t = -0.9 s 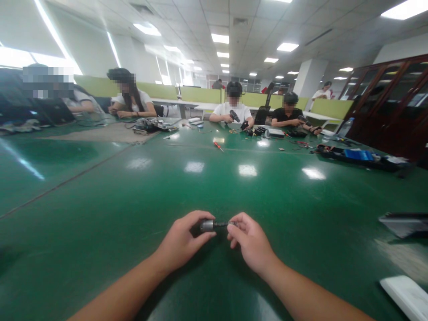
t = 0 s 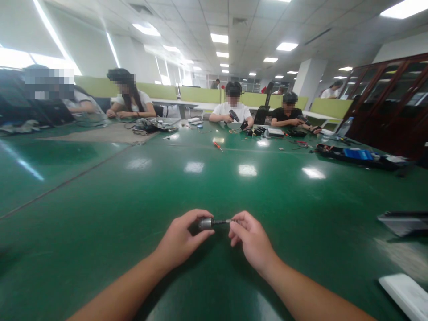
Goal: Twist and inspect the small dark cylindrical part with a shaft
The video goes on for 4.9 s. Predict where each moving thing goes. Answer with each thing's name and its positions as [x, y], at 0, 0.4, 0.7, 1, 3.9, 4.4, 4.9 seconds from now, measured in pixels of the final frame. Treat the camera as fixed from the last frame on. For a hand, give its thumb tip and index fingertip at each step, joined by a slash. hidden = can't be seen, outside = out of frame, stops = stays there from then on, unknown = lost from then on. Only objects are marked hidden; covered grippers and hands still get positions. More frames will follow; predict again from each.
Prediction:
small dark cylindrical part with shaft: [207, 224] [206, 222] [204, 219] [194, 209] hidden hidden hidden
small dark cylindrical part with shaft: hidden hidden hidden hidden outside [77, 268] [131, 230]
left hand: [211, 230]/[211, 220] [210, 229]/[211, 218] [210, 225]/[210, 214] [201, 209]/[202, 201] unknown
right hand: [229, 221]/[232, 224] [232, 220]/[233, 222] [251, 206]/[246, 226] [252, 206]/[249, 230] [207, 291]/[203, 282] [205, 292]/[203, 283] [210, 276]/[208, 266]

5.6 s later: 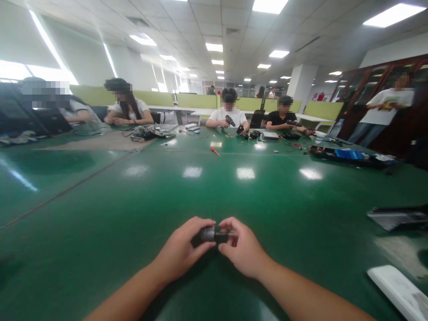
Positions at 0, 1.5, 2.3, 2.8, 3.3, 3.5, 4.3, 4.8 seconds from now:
right hand: [223, 248]/[219, 230] [220, 242]/[222, 240] [221, 243]/[222, 240] [220, 242]/[222, 239] [221, 242]/[222, 239] [221, 242]/[223, 239] [221, 240]/[223, 238] [222, 238]/[223, 237]

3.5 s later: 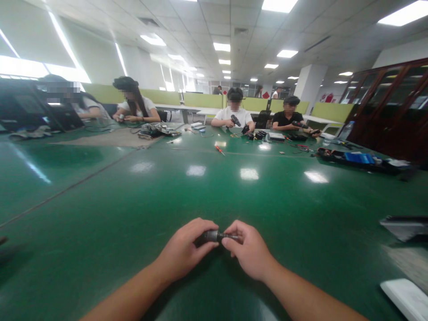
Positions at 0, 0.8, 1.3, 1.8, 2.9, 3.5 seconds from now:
small dark cylindrical part with shaft: [213, 235] [212, 235] [211, 234] [209, 232] [207, 230] [206, 229]
left hand: [214, 242]/[218, 232] [214, 241]/[217, 232] [213, 240]/[216, 231] [210, 238]/[214, 228] [208, 235]/[211, 225] [207, 235]/[211, 223]
right hand: [224, 243]/[226, 240] [224, 241]/[227, 239] [225, 239]/[227, 238] [225, 235]/[226, 236] [227, 230]/[229, 234] [228, 229]/[231, 233]

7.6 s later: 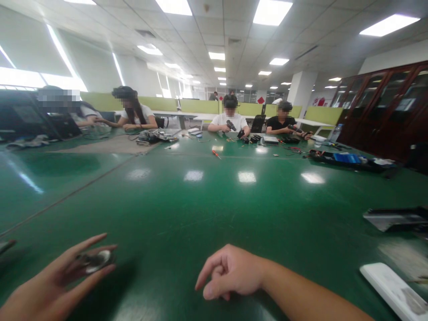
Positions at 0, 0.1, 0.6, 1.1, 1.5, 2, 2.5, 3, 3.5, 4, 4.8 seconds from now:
small dark cylindrical part with shaft: hidden [164, 231] [215, 233] [210, 224] [213, 226] [215, 225] [211, 220] [215, 225] stops
small metal coil spring: hidden hidden [229, 230] [225, 220] [228, 224] [229, 226] [224, 218] [229, 224] stops
right hand: [203, 302]/[195, 295] [205, 282]/[203, 274] [224, 238]/[224, 224] [222, 238]/[224, 223] [223, 234]/[223, 225] [223, 230]/[227, 229] [220, 232]/[225, 224] [221, 227]/[224, 227] [222, 228]/[226, 229] stops

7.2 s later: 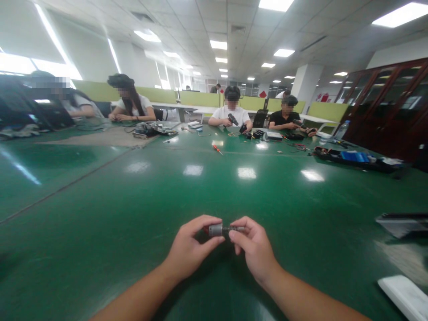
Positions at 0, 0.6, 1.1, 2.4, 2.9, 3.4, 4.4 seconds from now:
small dark cylindrical part with shaft: [216, 230] [215, 229] [214, 229] [212, 225] [211, 225] [210, 223] [201, 215]
small metal coil spring: [236, 228] [238, 227] [238, 227] [238, 225] [240, 224] [240, 223] [246, 219]
left hand: [221, 237]/[220, 225] [220, 236]/[219, 224] [220, 236]/[219, 223] [217, 233]/[215, 219] [216, 232]/[215, 219] [216, 231]/[215, 217] [205, 214]/[194, 225]
right hand: [230, 232]/[233, 230] [231, 230]/[234, 229] [232, 230]/[235, 228] [233, 227]/[236, 226] [234, 226]/[237, 226] [235, 224]/[238, 225] [249, 211]/[242, 228]

